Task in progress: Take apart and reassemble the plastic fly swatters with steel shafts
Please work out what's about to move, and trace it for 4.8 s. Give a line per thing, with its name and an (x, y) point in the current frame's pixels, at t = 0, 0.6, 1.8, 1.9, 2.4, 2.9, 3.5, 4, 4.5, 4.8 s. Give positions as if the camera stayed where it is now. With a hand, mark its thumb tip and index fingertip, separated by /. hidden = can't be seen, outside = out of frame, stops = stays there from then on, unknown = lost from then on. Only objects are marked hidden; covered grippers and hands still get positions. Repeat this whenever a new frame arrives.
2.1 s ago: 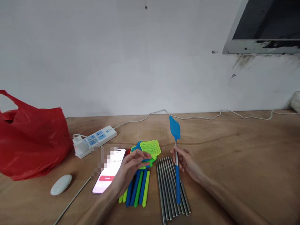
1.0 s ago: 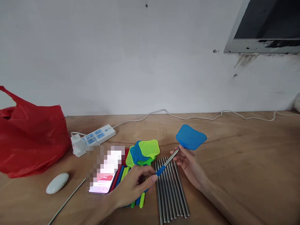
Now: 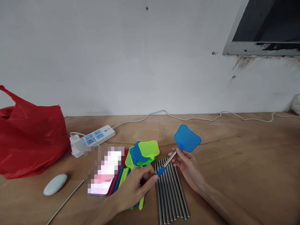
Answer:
blue fly swatter with steel shaft: (180, 147) (179, 149) (183, 163) (186, 156) (187, 153) (182, 162) (186, 149) (186, 153) (188, 155) (188, 155)
left hand: (158, 176)/(152, 185) (150, 168)/(146, 177) (162, 179)/(160, 186) (162, 178)/(160, 186) (160, 177)/(158, 182) (160, 178)/(158, 181) (158, 174)/(156, 182) (147, 166)/(149, 163) (146, 164)/(145, 166) (150, 172)/(141, 184)
right hand: (176, 148)/(174, 151) (176, 148)/(175, 154) (177, 157)/(175, 158) (180, 153)/(179, 154) (185, 146)/(183, 149) (177, 157)/(172, 162) (183, 146)/(188, 157) (187, 152)/(191, 158) (177, 168)/(183, 173) (177, 170)/(183, 175)

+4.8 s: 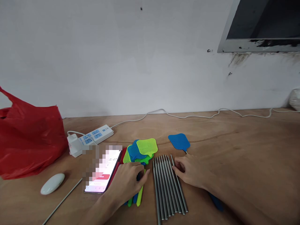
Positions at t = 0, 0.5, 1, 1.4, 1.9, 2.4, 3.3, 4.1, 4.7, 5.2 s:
lime green handle grip: (140, 194) (145, 189) (146, 191) (146, 189) (150, 183) (154, 175) (171, 187) (204, 193) stops
telescopic steel shaft: (180, 185) (180, 185) (180, 185) (181, 187) (183, 168) (175, 155) (178, 154) (170, 156) (168, 161) (167, 159)
lime green mesh swatter head: (147, 146) (147, 146) (147, 146) (147, 146) (147, 146) (147, 146) (147, 146) (147, 146) (148, 157) (147, 159)
left hand: (148, 169)/(139, 181) (148, 179)/(141, 185) (149, 180)/(143, 187) (150, 180)/(144, 186) (154, 177)/(150, 182) (155, 176)/(153, 180) (157, 174)/(156, 179) (148, 167)/(149, 153) (145, 170)/(150, 162) (146, 170)/(149, 165)
right hand: (176, 167)/(181, 172) (175, 165)/(182, 171) (175, 163)/(181, 169) (176, 168)/(181, 171) (181, 149)/(182, 154) (183, 145)/(182, 149) (176, 153)/(173, 157) (170, 158)/(171, 165) (169, 163)/(173, 171) (168, 163)/(170, 170)

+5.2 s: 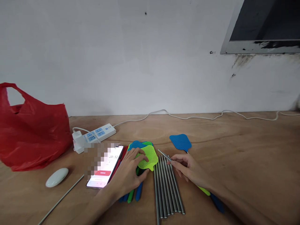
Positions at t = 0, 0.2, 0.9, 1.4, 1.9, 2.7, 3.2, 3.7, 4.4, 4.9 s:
lime green handle grip: (203, 189) (199, 181) (202, 180) (203, 181) (204, 181) (204, 182) (205, 182) (206, 192) (206, 187) (206, 192)
telescopic steel shaft: (167, 157) (173, 154) (181, 148) (182, 148) (182, 148) (181, 149) (182, 149) (174, 167) (178, 156) (174, 165)
left hand: (146, 169)/(149, 163) (146, 169)/(148, 162) (146, 168)/(147, 162) (148, 172)/(145, 165) (151, 171)/(143, 164) (148, 169)/(144, 154) (150, 165)/(144, 150) (149, 159)/(141, 147) (151, 161)/(142, 148) (151, 161)/(142, 148)
right hand: (168, 161)/(170, 169) (173, 153)/(171, 162) (179, 148)/(188, 160) (180, 147)/(189, 160) (180, 148)/(190, 160) (180, 149)/(190, 161) (181, 148)/(192, 161) (171, 162)/(183, 179) (177, 151)/(187, 169) (172, 161)/(184, 179)

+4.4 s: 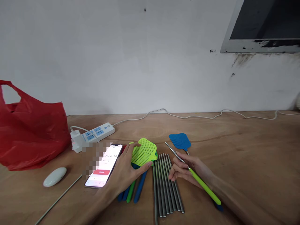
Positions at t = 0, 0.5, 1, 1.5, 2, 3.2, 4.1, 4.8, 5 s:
lime green handle grip: (205, 186) (205, 191) (206, 193) (208, 194) (205, 200) (148, 169) hidden (137, 183) (132, 189)
telescopic steel shaft: (177, 156) (173, 165) (173, 170) (174, 172) (173, 175) (166, 156) (164, 178) (164, 174) (165, 178)
lime green mesh swatter head: (144, 153) (144, 152) (144, 152) (144, 152) (145, 154) (189, 139) (205, 162) (212, 152) (219, 158)
left hand: (150, 160)/(141, 147) (150, 160)/(141, 147) (150, 161)/(141, 146) (141, 152)/(138, 138) (143, 154)/(141, 139) (154, 168)/(153, 173) (152, 183)/(150, 186) (140, 185)/(136, 192) (138, 190)/(134, 198)
right hand: (176, 150)/(187, 168) (171, 160)/(183, 178) (171, 164)/(184, 181) (171, 165)/(185, 182) (168, 166)/(178, 186) (170, 157)/(167, 157) (172, 174)/(175, 176) (199, 164)/(189, 167) (198, 167)/(189, 169)

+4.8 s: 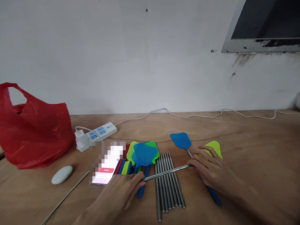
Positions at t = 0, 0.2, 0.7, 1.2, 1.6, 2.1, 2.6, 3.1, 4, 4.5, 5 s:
lime green handle grip: (141, 181) (137, 185) (131, 189) (136, 196) (151, 198) (152, 189) (137, 189) (138, 188) (188, 191) (200, 194) (201, 198)
telescopic steel shaft: (166, 173) (168, 176) (165, 180) (171, 185) (170, 188) (169, 181) (160, 176) (160, 175) (189, 156) (191, 165) (191, 160)
lime green mesh swatter head: (212, 151) (219, 157) (207, 174) (212, 168) (201, 166) (205, 165) (188, 162) (188, 160) (190, 128) (182, 142) (182, 142)
left hand: (144, 182)/(140, 189) (143, 187)/(138, 194) (136, 189)/(131, 198) (142, 197)/(139, 204) (156, 200)/(151, 209) (160, 187)/(155, 196) (148, 185)/(145, 195) (148, 185)/(147, 194) (151, 177)/(148, 185) (146, 181)/(140, 186) (147, 183)/(144, 182)
right hand: (200, 163)/(190, 166) (198, 166)/(190, 167) (207, 180)/(190, 160) (202, 176)/(195, 168) (186, 181)/(183, 179) (173, 176)/(175, 178) (191, 151)/(189, 140) (185, 154)/(183, 157) (184, 145)/(183, 152) (188, 156)/(190, 157) (177, 165)/(179, 167)

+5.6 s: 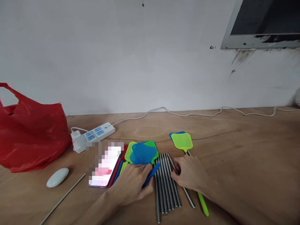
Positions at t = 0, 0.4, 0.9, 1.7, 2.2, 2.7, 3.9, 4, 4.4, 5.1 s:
blue handle grip: (151, 175) (151, 175) (151, 173) (153, 173) (183, 180) (185, 180) (199, 191) (199, 195) (198, 207) (202, 199)
telescopic steel shaft: (181, 181) (189, 145) (175, 156) (172, 160) (177, 149) (179, 149) (169, 162) (166, 171) (160, 183) (166, 178)
left hand: (151, 178)/(149, 178) (149, 178)/(149, 178) (151, 175)/(148, 178) (155, 180)/(152, 178) (148, 166)/(145, 152) (141, 163)/(142, 158) (141, 153)/(137, 144) (141, 153)/(133, 140) (143, 154)/(135, 143) (143, 152)/(135, 143)
right hand: (176, 171)/(180, 173) (190, 141)/(189, 146) (181, 148)/(181, 149) (170, 161)/(167, 161) (180, 145)/(177, 149) (180, 145)/(177, 151) (172, 154)/(167, 156) (169, 160)/(166, 164) (166, 175)/(165, 177) (167, 170)/(169, 173)

